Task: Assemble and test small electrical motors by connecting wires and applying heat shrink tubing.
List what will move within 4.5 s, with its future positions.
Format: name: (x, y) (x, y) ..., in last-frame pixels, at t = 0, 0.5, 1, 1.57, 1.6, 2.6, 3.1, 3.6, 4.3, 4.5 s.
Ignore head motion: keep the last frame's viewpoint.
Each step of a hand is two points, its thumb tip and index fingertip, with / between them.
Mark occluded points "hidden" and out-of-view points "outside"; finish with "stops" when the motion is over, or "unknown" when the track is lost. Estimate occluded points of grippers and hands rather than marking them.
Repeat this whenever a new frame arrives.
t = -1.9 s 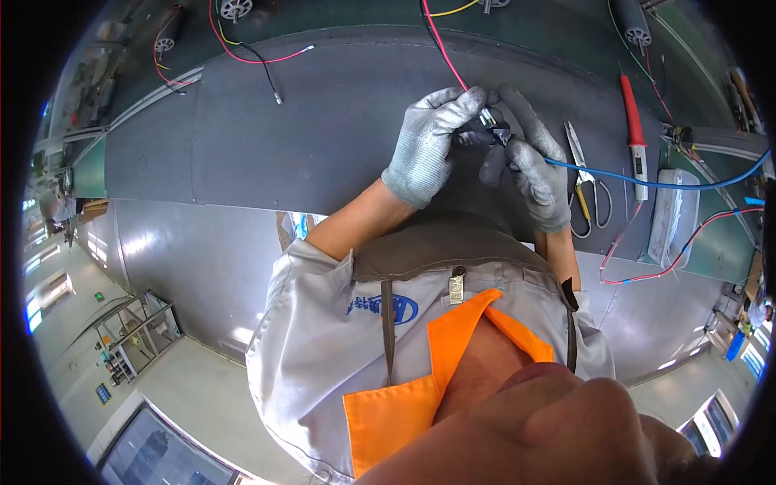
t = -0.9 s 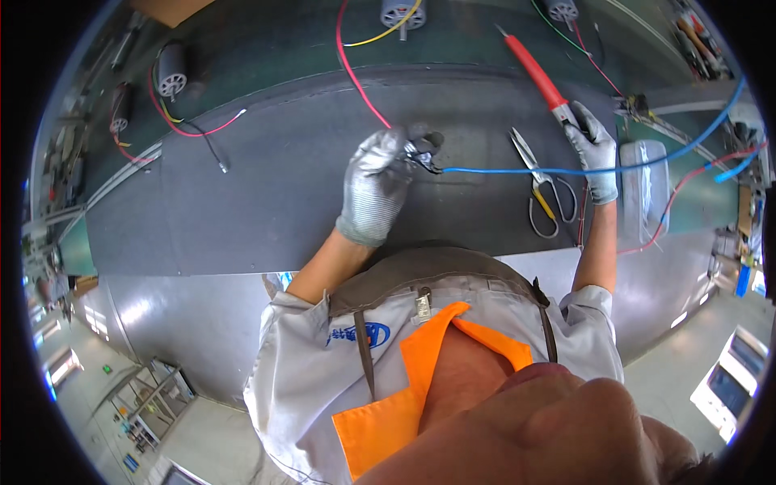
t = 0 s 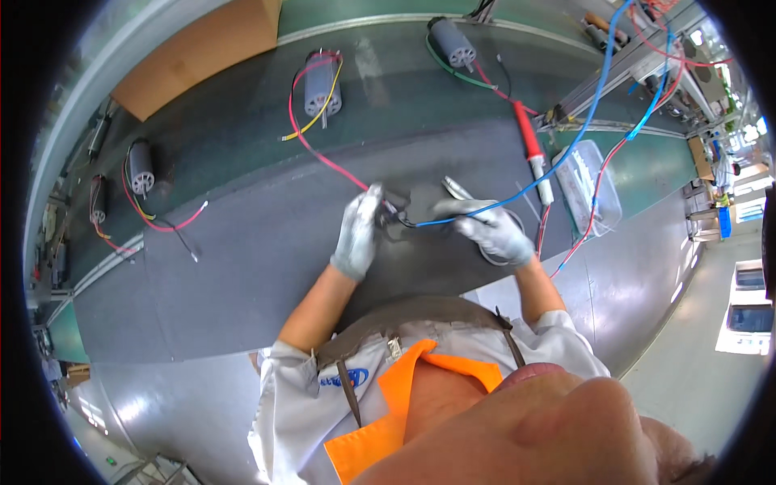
blue test lead with black clip: (400, 217) (544, 113) (544, 113) hidden hidden hidden hidden hidden hidden hidden
gray motor with colored leads: (452, 42) (452, 42) (402, 44) (383, 214) (385, 219) (391, 241) (403, 252) stops
white zip tie: hidden hidden hidden hidden hidden hidden hidden (608, 221) (582, 188) (497, 190)
left hand: (366, 187)/(386, 199) (323, 201)/(311, 171) (380, 156)/(378, 136) (375, 189)/(369, 158) (374, 190)/(367, 158) (375, 198)/(370, 195) (395, 211)/(388, 208) (388, 213)/(386, 209) (397, 211)/(391, 208) (399, 214)/(393, 206)
right hand: (460, 228)/(452, 196) (482, 84)/(489, 63) (410, 71)/(405, 47) (414, 218)/(395, 185) (415, 204)/(398, 175) (618, 199)/(616, 194) (606, 176)/(609, 167) (625, 220)/(617, 227) (543, 179)/(543, 176) (457, 193)/(465, 191)

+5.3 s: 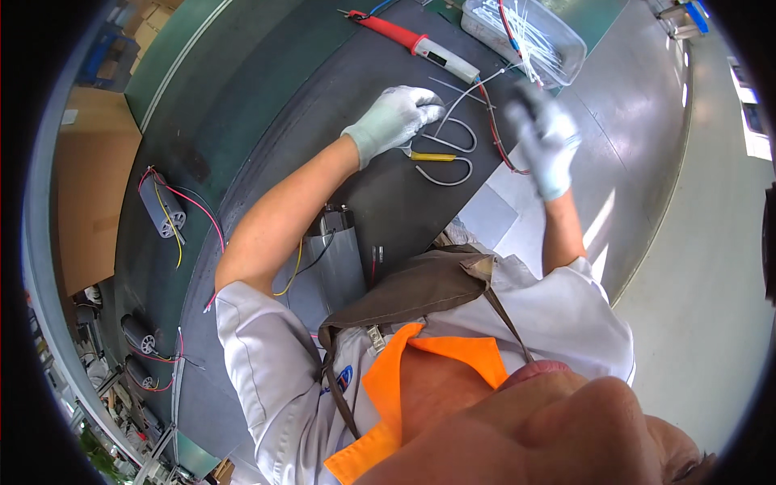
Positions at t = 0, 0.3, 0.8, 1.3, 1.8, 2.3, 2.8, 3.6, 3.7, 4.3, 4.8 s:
gray motor with colored leads: (338, 258) (338, 258) (338, 258) (338, 258) (338, 258) (338, 258) (338, 258) (341, 256) (337, 261) (337, 275) (328, 281)
clear plastic box of zip ties: (524, 36) (525, 33) (526, 36) (525, 35) (507, 23) (507, 20) (516, 22) stops
white zip tie: (467, 92) (470, 90) (472, 102) (474, 115) (357, 167) (313, 210) (314, 221) (384, 198) (375, 213) (337, 274) (312, 229)
white zip tie: hidden hidden hidden hidden (487, 70) (386, 85) (389, 83) stops
left hand: (443, 112)/(436, 111) (436, 116)/(431, 115) (524, 72)/(514, 67) (517, 81)/(505, 76) (431, 113)/(429, 115) (359, 144)/(360, 141) (361, 139)/(361, 144) (319, 237)/(296, 207) (320, 244)/(307, 221) (297, 228)/(317, 257) (299, 234)/(304, 231)
right hand: (499, 113)/(507, 84) (523, 68)/(520, 31) (521, 72)/(516, 37) (530, 56)/(521, 39) (536, 21)/(533, 14) (523, 15)/outside (442, 53)/(432, 46) (383, 157)/(359, 158) (376, 173)/(354, 176) (346, 249)/(320, 251) (317, 223)/(299, 210)

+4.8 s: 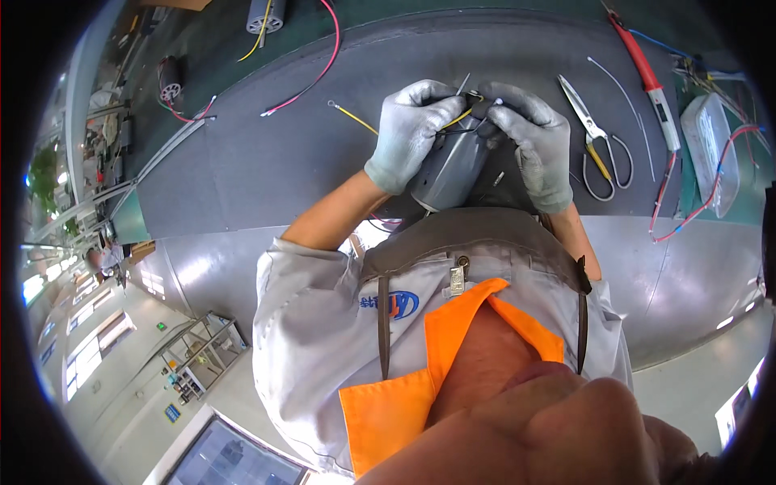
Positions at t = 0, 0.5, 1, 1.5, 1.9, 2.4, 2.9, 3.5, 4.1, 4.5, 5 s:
gray motor with colored leads: (453, 164) (444, 154) (456, 159) (465, 155) (452, 159) (459, 163) (459, 163) (459, 163) (459, 163) (500, 170) outside
yellow-handled scissors: (594, 135) (594, 135) (594, 135) (594, 135) (594, 135) (594, 135) (616, 178) (537, 143) (605, 124) (608, 123) (614, 120)
white zip tie: (480, 112) (456, 89) (475, 86) (491, 84) (479, 90) (521, 82) (500, 64) (492, 65) hidden hidden hidden
left hand: (463, 103)/(467, 105) (442, 101)/(443, 96) (468, 98)/(471, 87) (468, 112)/(463, 101) (461, 124)/(458, 115) (460, 137)/(459, 114) (489, 62)/(502, 69) (478, 37)/(501, 45) (336, 212)/(323, 203) (496, 154)/(473, 109) (374, 8)/outside
right hand: (494, 112)/(486, 87) (471, 90)/(462, 57) (482, 94)/(476, 73) (510, 60)/(516, 61) (496, 79)/(484, 88) (552, 76)/(551, 62) (610, 216)/(627, 180) (530, 182)/(538, 122) (589, 119)/(587, 107) (520, 109)/(509, 128) (452, 104)/(451, 79)

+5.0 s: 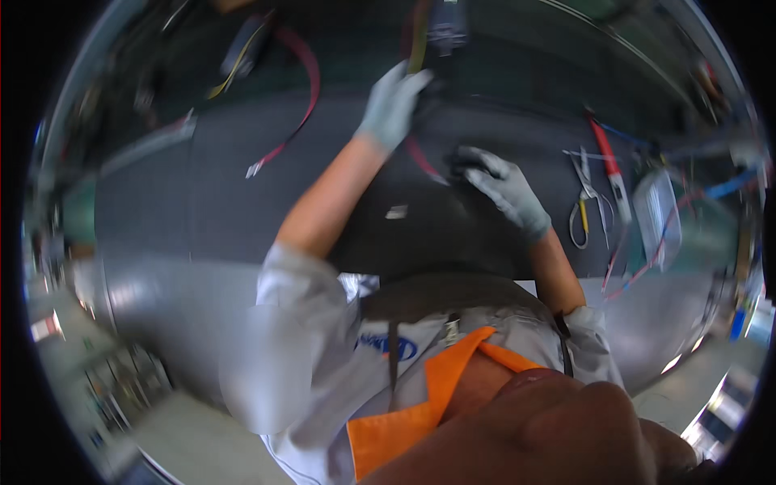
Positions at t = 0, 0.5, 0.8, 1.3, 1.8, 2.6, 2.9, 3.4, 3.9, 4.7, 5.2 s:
red and white test probe: (612, 171) (612, 171) (612, 171) (612, 171) (612, 171) (612, 171) (628, 155) (479, 80) (616, 157) (627, 168) (627, 168)
blue test lead with black clip: hidden (542, 142) (491, 173) (491, 174) (492, 176) (463, 172) (445, 173) (451, 179) (458, 170) (618, 159) (618, 159)
gray motor with colored leads: (447, 22) (428, 19) stops
left hand: (427, 76)/(431, 66) (424, 208)/(435, 209) (449, 142)/(458, 146) (488, 136)/(497, 141) (493, 135)/(501, 140) (465, 141)/(474, 149) (432, 138)/(449, 138) (429, 141)/(447, 137) (443, 135)/(457, 139) (461, 244)/(486, 218) (576, 221)/(596, 188)
right hand: (470, 172)/(467, 152) (549, 146)/(544, 148) (506, 192)/(501, 158) (515, 192)/(510, 150) (520, 192)/(513, 151) (550, 189)/(562, 152) (629, 177)/(638, 167) (496, 90)/(498, 76) (617, 181)/(627, 164) (585, 153)/(585, 142) (635, 77)/(646, 84)

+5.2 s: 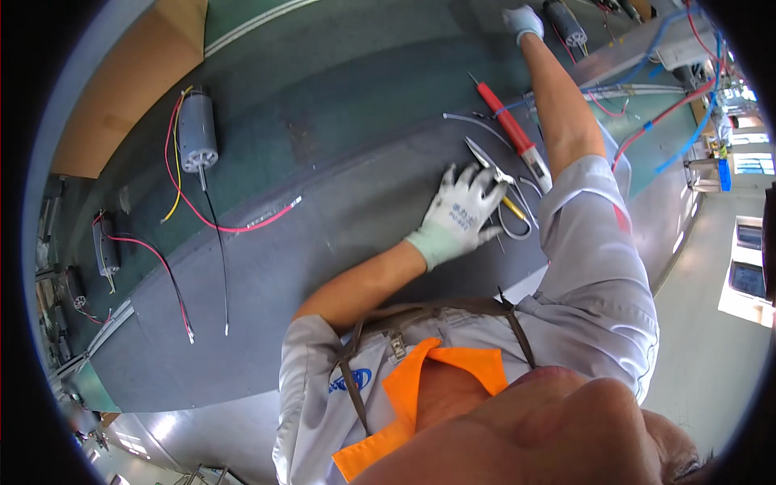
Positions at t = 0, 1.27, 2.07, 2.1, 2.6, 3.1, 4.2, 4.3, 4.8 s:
gray motor with colored leads: (565, 24) (384, 89) (291, 348) (308, 344) (336, 316) (372, 343) (352, 338) (353, 337) (371, 332)
white zip tie: (426, 281) (426, 281) (426, 281) (426, 281) (426, 281) (415, 210) (342, 262) (344, 262) (363, 242)
left hand: (488, 223)/(491, 178) (337, 132)/(332, 121) (239, 298)/(273, 289) (245, 294)/(277, 295) (289, 264)/(293, 276) (321, 286)/(317, 314) (338, 282)/(340, 272) (342, 281)/(342, 269) (364, 271)/(361, 258)
right hand: (479, 11)/(494, 10) (421, 80)/(417, 94) (299, 357)/(287, 354) (304, 380)/(292, 374) (460, 193)/(445, 182) (424, 225)/(421, 214) (355, 261)/(340, 238) (356, 260)/(339, 235) (369, 256)/(359, 242)

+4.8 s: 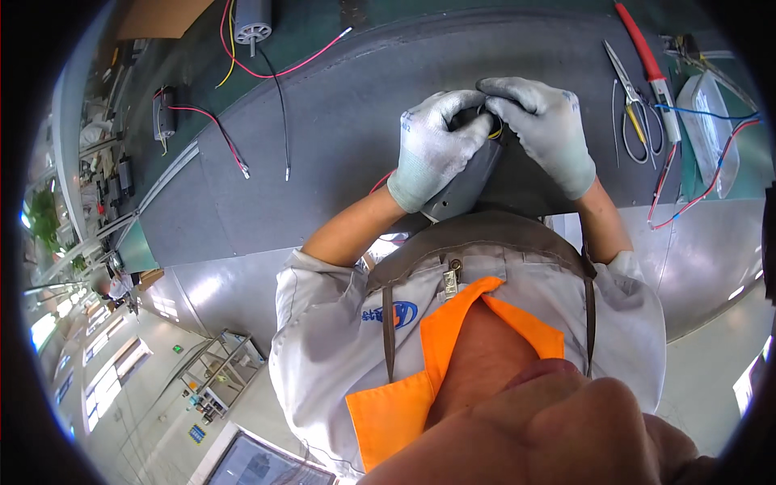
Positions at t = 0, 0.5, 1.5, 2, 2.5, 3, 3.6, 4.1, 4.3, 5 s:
blue test lead with black clip: (657, 107) (657, 107) (657, 107) (657, 107) (657, 107) (657, 107) (668, 111) (525, 136) (511, 143) (505, 136)
gray motor with colored leads: (467, 176) (484, 167) (476, 176) (474, 176) (474, 176) (474, 176) (474, 176) hidden hidden hidden
yellow-handled scissors: (632, 97) (632, 97) (642, 106) (642, 121) (548, 160) (597, 125) stops
white zip tie: (486, 89) (504, 86) (518, 85) (498, 72) (501, 77) hidden hidden hidden hidden hidden
left hand: (479, 115)/(480, 101) (487, 126)/(487, 119) (500, 131)/(504, 109) (482, 67)/(496, 63) (487, 58)/(505, 56) (425, 208)/(410, 138) (333, 43)/(342, 37) (444, 147)/(465, 148) (437, 114)/(458, 114) (460, 117)/(479, 115)
right hand: (493, 99)/(486, 82) (519, 62)/(526, 62) (640, 143)/(648, 121) (644, 152)/(636, 108) (546, 188)/(553, 134) (550, 157)/(553, 145) (638, 96)/(635, 84) (533, 144)/(528, 135) (504, 175)/(493, 151) (508, 163)/(486, 96)

